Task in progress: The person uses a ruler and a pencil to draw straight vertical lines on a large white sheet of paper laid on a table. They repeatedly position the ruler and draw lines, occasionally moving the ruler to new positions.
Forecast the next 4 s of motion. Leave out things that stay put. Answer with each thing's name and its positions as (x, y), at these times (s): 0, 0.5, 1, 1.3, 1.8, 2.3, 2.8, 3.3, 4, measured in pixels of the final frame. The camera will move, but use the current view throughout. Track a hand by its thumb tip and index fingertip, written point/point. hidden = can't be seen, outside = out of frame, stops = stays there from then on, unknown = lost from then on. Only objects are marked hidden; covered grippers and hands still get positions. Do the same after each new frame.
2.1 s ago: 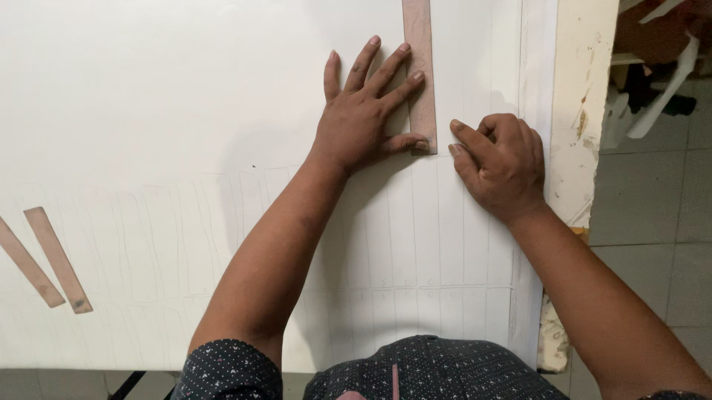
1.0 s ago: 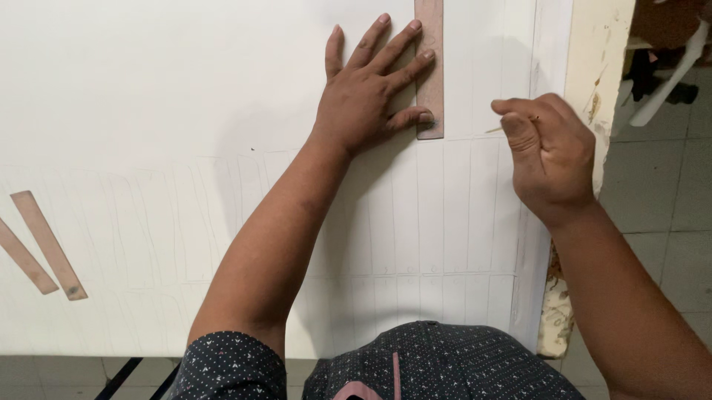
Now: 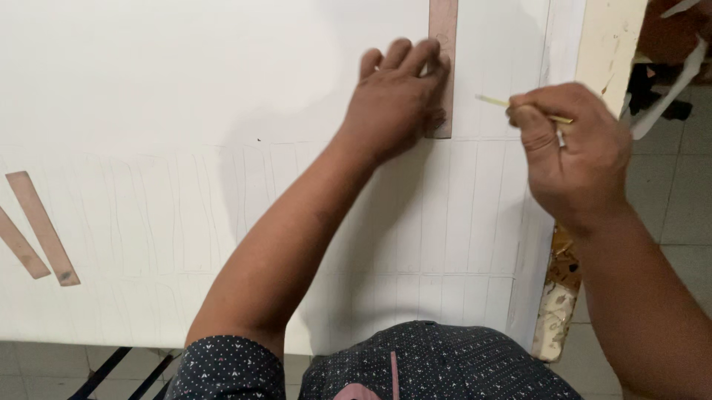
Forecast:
brown ruler strip with red print on one side: (443, 58) (448, 51) (447, 52) (447, 55) (448, 51) (410, 54) stops
thin yellow pencil: (525, 109) (441, 111) outside outside (457, 12) (467, 69) (468, 72) (467, 73) (468, 50)
left hand: (438, 116)/(439, 75) (486, 149)/(504, 109) (469, 111)/(463, 72) (468, 89)/(441, 43) (439, 99)/(447, 56) (400, 110)/(399, 47) (408, 110)/(402, 50) (409, 112)/(404, 52) (410, 114)/(399, 45)
right hand: (525, 104)/(522, 112) (431, 123)/(434, 120) outside outside outside (457, 79)/(441, 73) (459, 84)/(443, 76) (457, 85)/(443, 77) (446, 60)/(442, 57)

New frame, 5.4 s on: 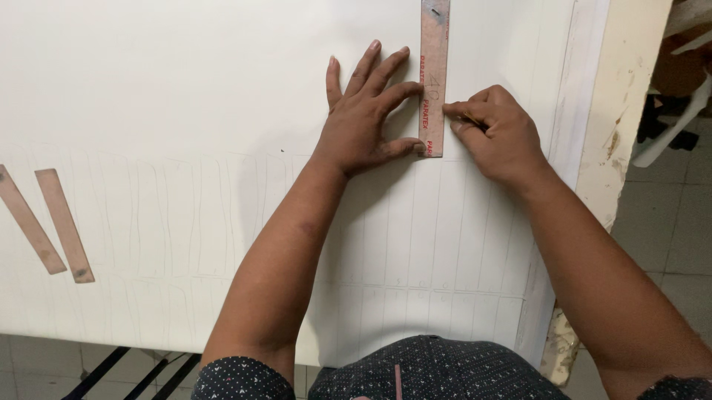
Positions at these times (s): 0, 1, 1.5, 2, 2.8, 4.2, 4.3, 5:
brown ruler strip with red print on one side: (433, 76) (435, 76) (436, 77) (437, 76) (439, 75) (441, 76) (441, 76) (343, 80)
thin yellow pencil: hidden (470, 124) (463, 141) (455, 159) (459, 106) outside outside (590, 151)
left hand: (422, 159)/(422, 95) (425, 151)/(431, 90) (427, 153)/(431, 91) (425, 153)/(432, 94) (493, 117)/(502, 102) (464, 97)/(460, 102) (464, 102)/(456, 105) (374, 111)/(359, 75)
right hand: (456, 123)/(445, 112) (453, 129)/(446, 112) (497, 101)/(476, 106) (454, 162)/(447, 157) (445, 114)/(447, 108) outside outside (597, 129)/(566, 141)

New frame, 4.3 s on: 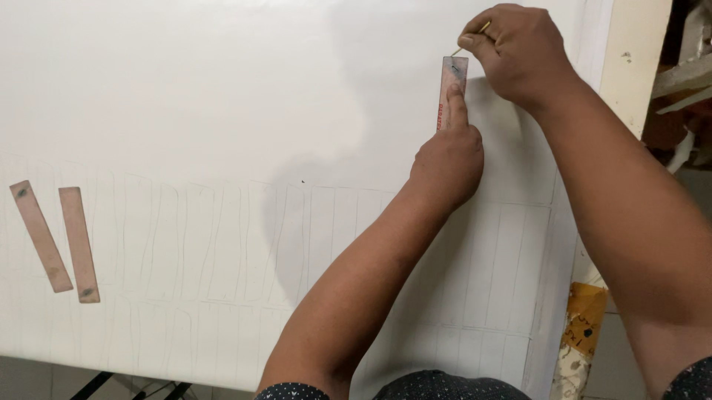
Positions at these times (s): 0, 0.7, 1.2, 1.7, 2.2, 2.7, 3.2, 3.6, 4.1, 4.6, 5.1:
brown ruler strip with red print on one side: (448, 120) (366, 123) (366, 120) (366, 117) (365, 118) (365, 117) (365, 118) (365, 118) stops
thin yellow pencil: (472, 39) (587, 194) (604, 125) (589, 77) (573, 73) (566, 80) (544, 73) (518, 68) (501, 71) (502, 77) (541, 141)
left hand: (470, 144)/(462, 146) (386, 148)/(374, 116) (371, 151)/(368, 120) (372, 156)/(367, 122) (372, 155)/(368, 121) (375, 154)/(370, 120) (373, 154)/(370, 120) (375, 154)/(370, 120) (375, 153)/(370, 120) (375, 153)/(370, 121) (371, 149)/(357, 112)
right hand: (470, 38)/(471, 44) (593, 174)/(564, 184) (585, 120)/(583, 109) (571, 76)/(575, 75) (553, 69)/(556, 70) (543, 77)/(546, 79) (525, 71)/(528, 72) (502, 65)/(503, 67) (483, 71)/(484, 73) (485, 76)/(484, 79) (530, 146)/(533, 127)

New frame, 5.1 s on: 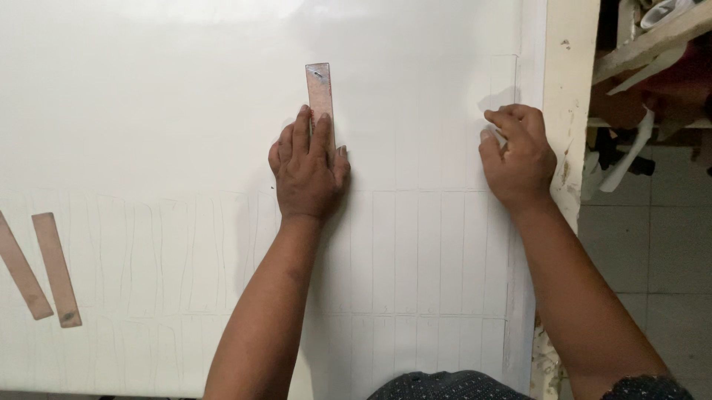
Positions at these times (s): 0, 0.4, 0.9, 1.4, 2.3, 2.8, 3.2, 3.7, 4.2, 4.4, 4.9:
brown ruler strip with red print on one side: (320, 120) (321, 123) (323, 120) (336, 143) stops
thin yellow pencil: (497, 131) (507, 143) (511, 189) (458, 231) (371, 302) hidden hidden hidden hidden hidden (431, 253)
left hand: (339, 152)/(322, 118) (339, 150)/(321, 118) (339, 140)/(325, 110) (403, 324)/(398, 288) (252, 306)/(246, 275) (250, 316)/(251, 282) (243, 319)/(244, 287) (239, 323)/(240, 292) (235, 330)/(237, 299) stops
right hand: (488, 136)/(489, 119) (494, 146)/(496, 127) (504, 190)/(514, 175) (501, 177)/(508, 165) (356, 293)/(359, 278) (318, 329)/(323, 302) (336, 328)/(339, 303) (338, 332)/(339, 313) (373, 325)/(374, 310) (379, 305)/(382, 291) (417, 238)/(424, 226)

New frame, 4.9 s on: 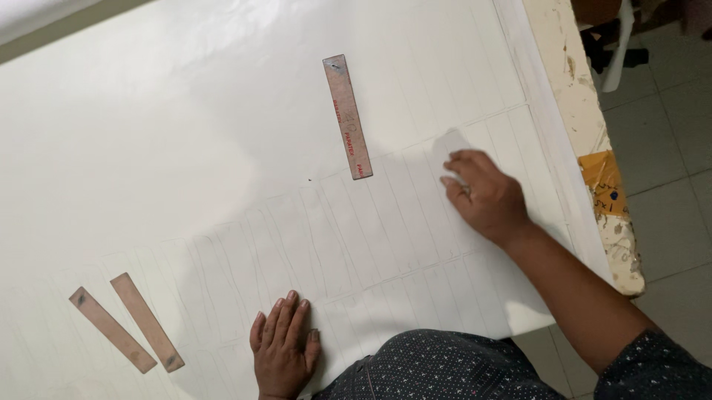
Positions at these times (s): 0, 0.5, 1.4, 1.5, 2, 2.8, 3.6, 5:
brown ruler strip with red print on one side: (348, 117) (348, 117) (296, 208) (297, 207) (262, 213) (255, 218) stops
thin yellow pencil: (467, 190) hidden hidden hidden hidden (393, 230) (407, 210) hidden
left hand: (313, 329)/(304, 301) (313, 329)/(304, 301) (303, 243)/(275, 225) (323, 236)/(280, 217) (276, 243)/(245, 230) (279, 244)/(263, 243) stops
right hand: (449, 182)/(451, 169) (463, 162)/(466, 146) (335, 296)/(319, 260) (357, 315)/(347, 295) (424, 234)/(424, 206) (400, 230)/(380, 213) (410, 207)/(395, 188) (430, 147)/(434, 125)

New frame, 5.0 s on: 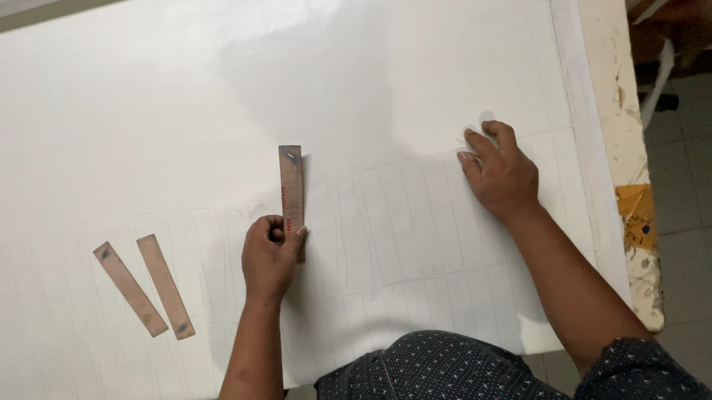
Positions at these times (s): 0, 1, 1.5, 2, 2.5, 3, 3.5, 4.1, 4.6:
brown ruler strip with red print on one side: (293, 200) (182, 272) (193, 285) stops
plain brown ruler strip: (166, 287) (166, 287) (170, 269) (164, 271) (323, 146) (405, 120) (413, 118) (425, 110) (423, 109)
left hand: (304, 229)/(288, 228) (211, 296)/(201, 283) (206, 302)/(186, 313) (187, 308)/(180, 314) (342, 195)/(331, 182) (419, 166)/(398, 115) (416, 199)/(408, 122) (436, 178)/(420, 117) (436, 174)/(417, 114)
right hand: (466, 155)/(471, 135) (457, 151)/(458, 140) (459, 146)/(460, 135) (472, 143)/(473, 132) (458, 160)/(462, 143) (450, 174)/(455, 155) (451, 181)/(455, 161) (478, 156)/(468, 144) (445, 168)/(446, 143)

